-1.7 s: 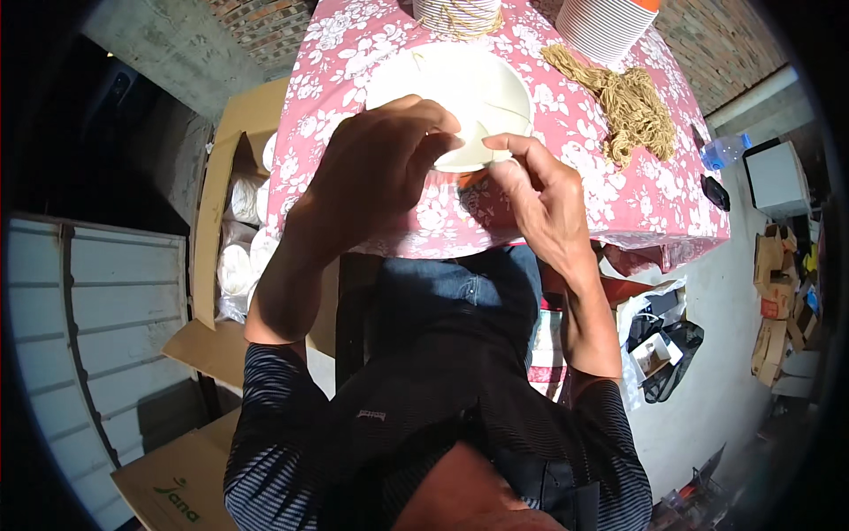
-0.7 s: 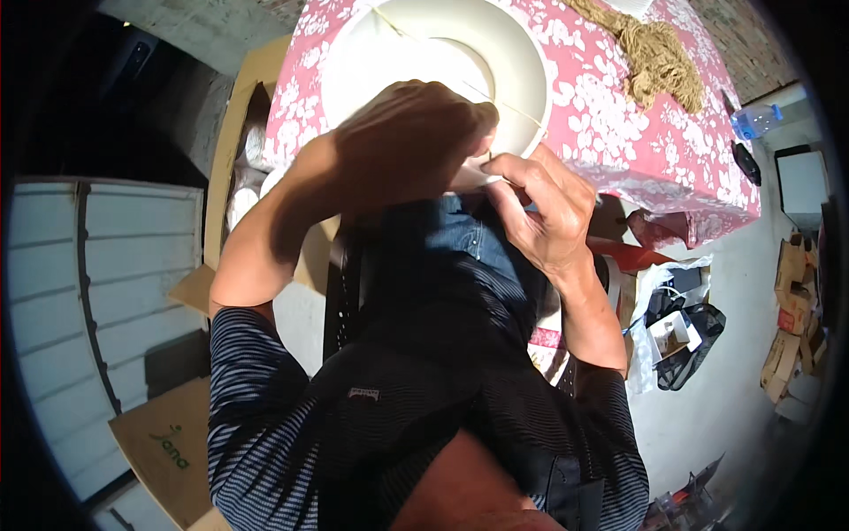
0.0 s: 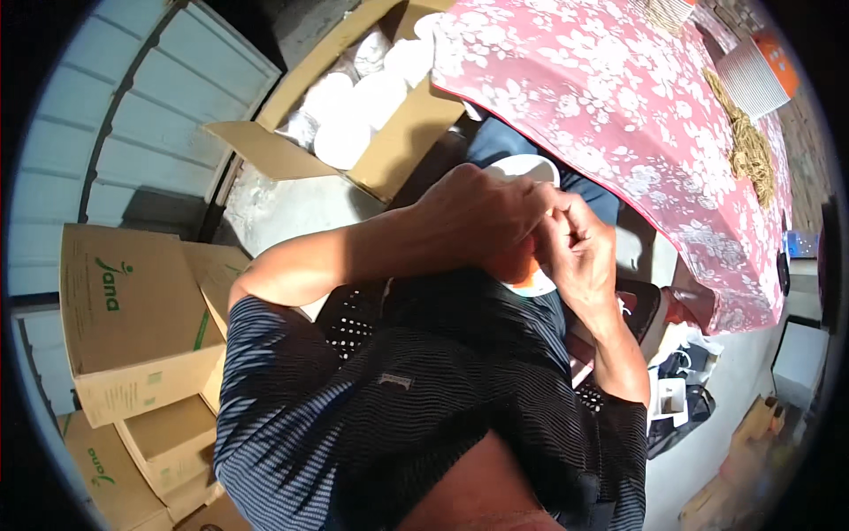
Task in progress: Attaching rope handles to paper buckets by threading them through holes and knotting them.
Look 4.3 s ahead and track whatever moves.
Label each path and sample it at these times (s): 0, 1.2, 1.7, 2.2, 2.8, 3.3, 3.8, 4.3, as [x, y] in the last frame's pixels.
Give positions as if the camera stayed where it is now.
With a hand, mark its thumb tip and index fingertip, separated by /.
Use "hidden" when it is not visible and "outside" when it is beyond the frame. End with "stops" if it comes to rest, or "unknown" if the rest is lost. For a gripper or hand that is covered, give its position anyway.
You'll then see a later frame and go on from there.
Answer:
orange paper bucket: [521, 228] [520, 209] [516, 207] [513, 208] [510, 199] [523, 215] stops
left hand: [533, 236]/[537, 196] [542, 192]/[546, 188] [542, 186]/[553, 179] [549, 189]/[557, 184] [557, 247]/[559, 238] [552, 257]/[550, 263] [545, 255]/[542, 261] [543, 249]/[532, 259]
right hand: [541, 218]/[544, 201] [538, 202]/[542, 206] [538, 197]/[547, 206] [547, 209]/[558, 209] [565, 264]/[568, 255] [582, 238]/[587, 236] [591, 243]/[571, 233] [584, 261]/[578, 255]

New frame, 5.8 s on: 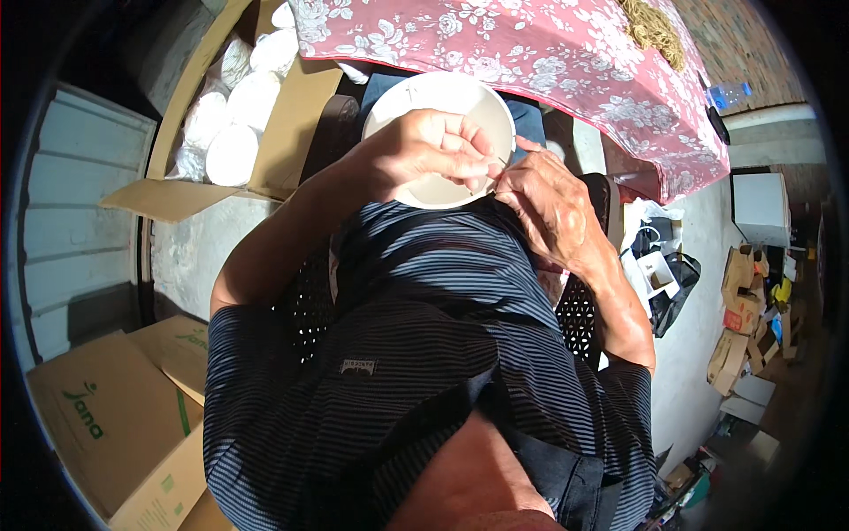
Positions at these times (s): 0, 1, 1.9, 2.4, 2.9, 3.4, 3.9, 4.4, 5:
orange paper bucket: [439, 135] [444, 138] [455, 133] [453, 134] [454, 138] [456, 140] [452, 142] [461, 130] [513, 166]
short tan rope: [488, 181] [490, 194] [493, 190] [498, 178] [504, 179] [506, 177] [489, 207] [512, 180] [540, 132]
left hand: [479, 163]/[487, 157] [490, 189]/[495, 186] [494, 193]/[489, 183] [496, 182]/[492, 192] [506, 177]/[513, 163] [507, 177]/[507, 164] [487, 198]/[496, 186] [504, 198]/[507, 179] [508, 142]/[501, 131]
right hand: [501, 196]/[508, 189] [502, 197]/[504, 167] [507, 201]/[513, 199] [513, 186]/[516, 184] [517, 184]/[519, 186] [521, 191]/[524, 185] [515, 214]/[514, 206] [531, 194]/[540, 185] [592, 107]/[585, 123]

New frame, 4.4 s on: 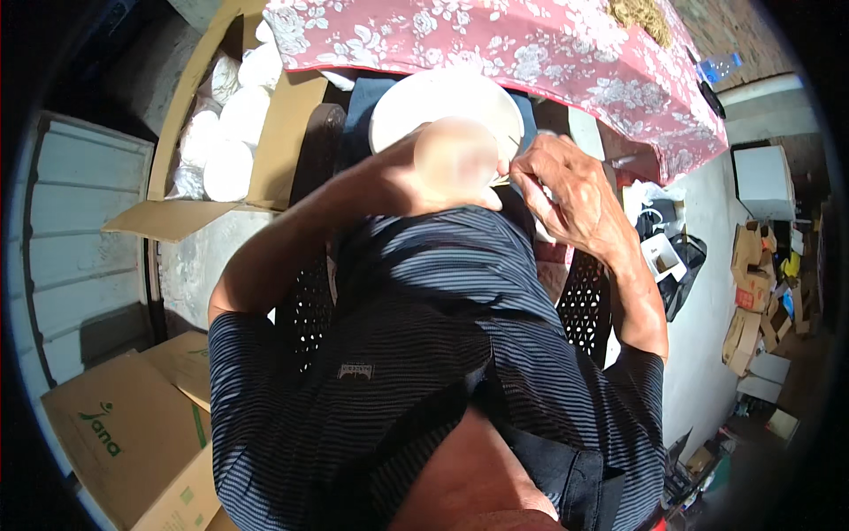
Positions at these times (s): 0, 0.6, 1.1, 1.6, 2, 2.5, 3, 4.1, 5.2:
orange paper bucket: [446, 130] [500, 161] outside hidden outside outside stops
short tan rope: [504, 175] [527, 124] outside outside outside outside outside outside hidden
left hand: [490, 194]/[493, 175] [489, 138]/[482, 128] outside unknown
right hand: [518, 189]/[526, 178] [572, 93]/[566, 110] [473, 36]/outside unknown

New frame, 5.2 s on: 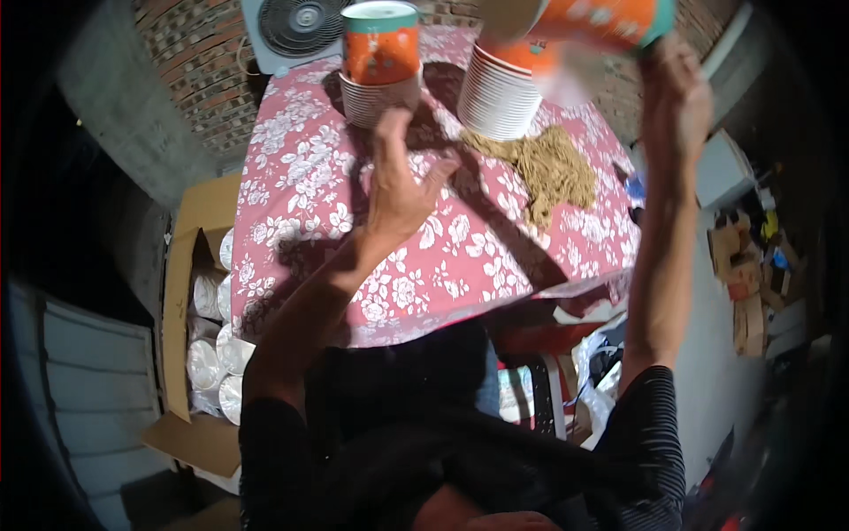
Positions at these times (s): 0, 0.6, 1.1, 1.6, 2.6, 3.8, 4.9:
orange paper bucket: [584, 19] [386, 179] [403, 180] [404, 184] [404, 184] [397, 202] [388, 225]
short tan rope: hidden hidden [543, 197] [567, 216] [479, 299] [471, 238] [392, 229]
left hand: [458, 163]/[411, 111] [364, 239]/[371, 224] [392, 231]/[396, 218] [463, 286]/[472, 267] [466, 308]/[470, 315] [375, 205]/[380, 186] [365, 198]/[361, 198]
right hand: [662, 44]/[655, 39] [532, 232]/[527, 231] [544, 184]/[550, 179] [576, 221]/[574, 222] [496, 298]/[493, 265] [481, 241]/[474, 238] [404, 232]/[404, 232]

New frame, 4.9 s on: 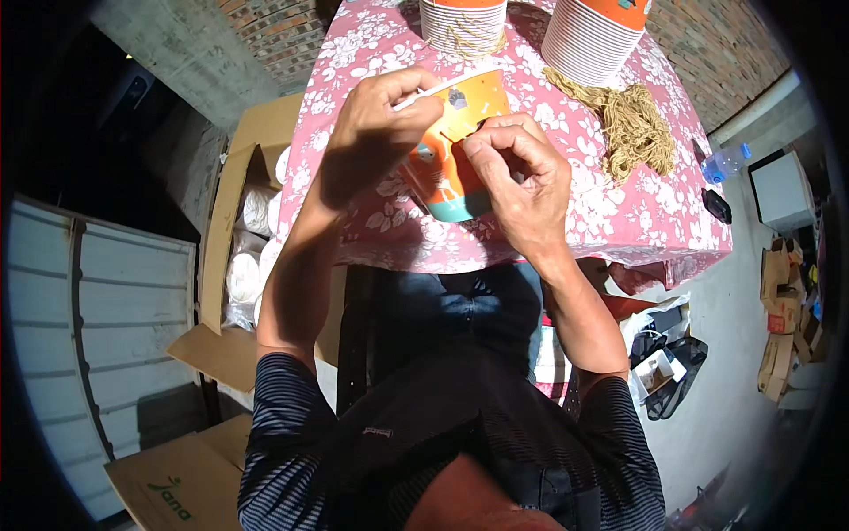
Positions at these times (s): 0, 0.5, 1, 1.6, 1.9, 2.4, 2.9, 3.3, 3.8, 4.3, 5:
orange paper bucket: [454, 143] [447, 149] [446, 144] [440, 133] [436, 130] [447, 133] [451, 138] [445, 145] [420, 125] [408, 127] [408, 127]
short tan rope: [459, 142] [451, 145] [458, 146] [475, 153] [485, 156] [492, 168] [497, 171] [501, 187] [495, 182] [490, 177] [475, 175]
left hand: [433, 107]/[428, 110] [430, 120]/[429, 118] [448, 173]/[447, 114] [464, 162]/[479, 118] [463, 167]/[486, 131] [488, 158]/[480, 160] [485, 161]/[491, 162] [490, 171]/[493, 175] [502, 175]/[501, 182] [482, 169]/[475, 183] [470, 164]/[463, 176]
right hand: [472, 146]/[471, 146] [467, 154]/[467, 156] [476, 157]/[477, 156] [488, 161]/[490, 162] [497, 162]/[500, 160] [502, 170]/[508, 171] [512, 177]/[514, 174] [510, 180]/[513, 178] [461, 194]/[459, 205] [514, 160]/[517, 158] [496, 189]/[497, 179]

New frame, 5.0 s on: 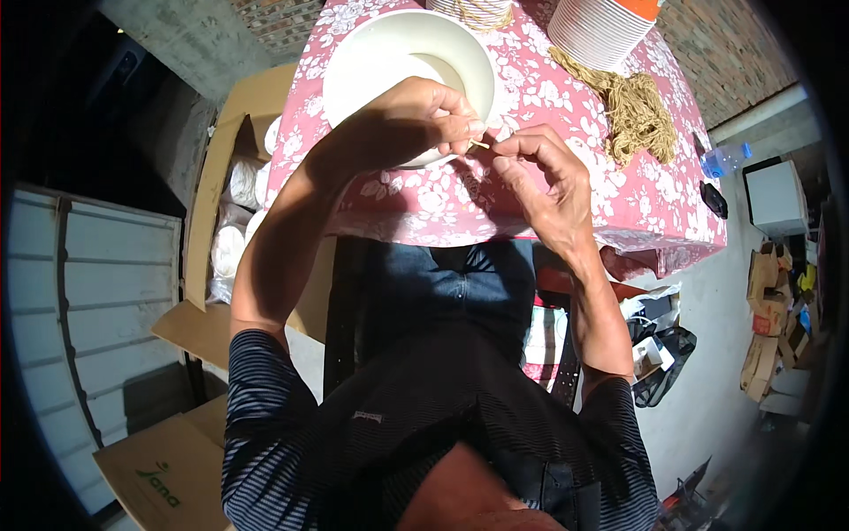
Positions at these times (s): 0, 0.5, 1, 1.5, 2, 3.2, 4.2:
orange paper bucket: [410, 85] [410, 85] [410, 85] [400, 106] [412, 92] [410, 100] [443, 88]
short tan rope: [479, 143] [481, 158] [496, 153] [483, 155] [482, 153] [492, 151] [582, 172]
left hand: [476, 132]/[466, 144] [478, 130]/[485, 122] [484, 156]/[487, 147] [483, 137]/[479, 141] [481, 140]/[478, 134] [482, 141]/[483, 145] [433, 134]/[447, 114]
right hand: [501, 159]/[502, 149] [490, 171]/[494, 173] [503, 152]/[498, 153] [495, 160]/[492, 156] [500, 160]/[503, 155] [499, 156]/[506, 156] [605, 101]/[598, 125]

